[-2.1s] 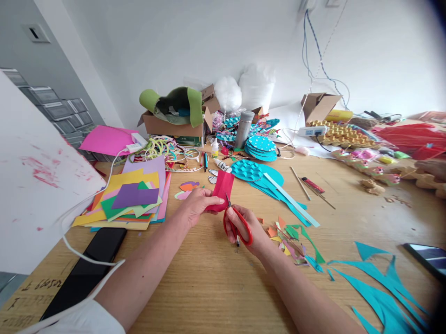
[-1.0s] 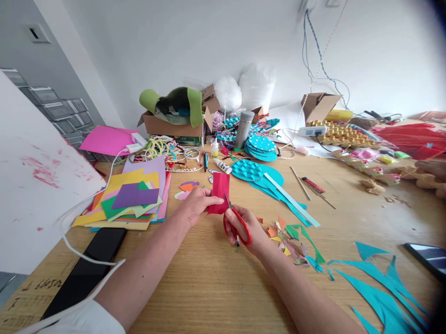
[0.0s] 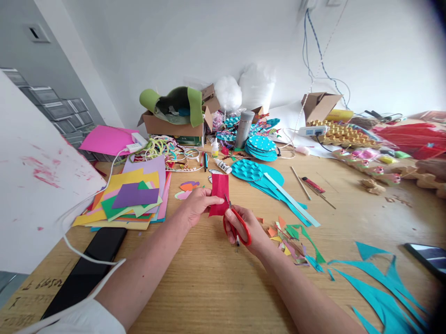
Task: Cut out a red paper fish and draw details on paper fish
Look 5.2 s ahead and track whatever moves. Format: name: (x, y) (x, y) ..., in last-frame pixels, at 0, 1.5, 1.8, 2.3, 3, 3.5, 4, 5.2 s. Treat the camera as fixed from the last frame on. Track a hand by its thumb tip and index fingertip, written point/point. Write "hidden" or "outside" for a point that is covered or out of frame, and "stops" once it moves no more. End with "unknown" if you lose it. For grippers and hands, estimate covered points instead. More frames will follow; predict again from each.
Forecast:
right hand: (223, 210)/(229, 223) (226, 211)/(227, 224) (226, 212)/(228, 226) (227, 211)/(228, 228) (223, 223)/(224, 225) (222, 225)/(224, 224) (223, 219)/(224, 221) (222, 219)/(224, 220)

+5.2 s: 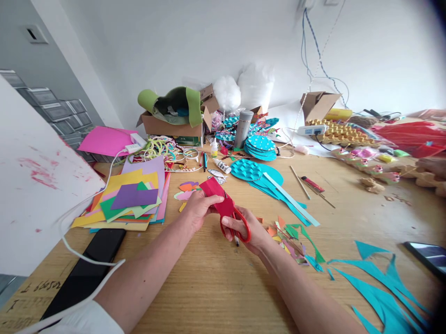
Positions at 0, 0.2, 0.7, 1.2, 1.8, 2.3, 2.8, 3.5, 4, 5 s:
right hand: (221, 220)/(223, 220) (222, 218)/(225, 222) (226, 210)/(225, 221) (229, 208)/(226, 220) (228, 209)/(226, 222) (229, 208)/(227, 222) (220, 222)/(224, 221) (222, 220)/(225, 221) (224, 216)/(226, 221) (227, 211)/(228, 223)

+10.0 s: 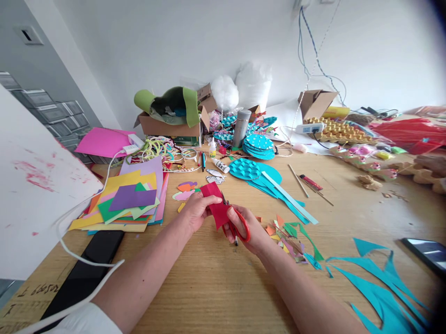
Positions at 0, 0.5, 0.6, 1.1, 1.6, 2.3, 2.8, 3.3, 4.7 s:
red paper piece: (215, 204) (215, 204) (215, 204) (214, 204) (214, 204) (219, 192) (222, 187) (221, 189) (221, 191)

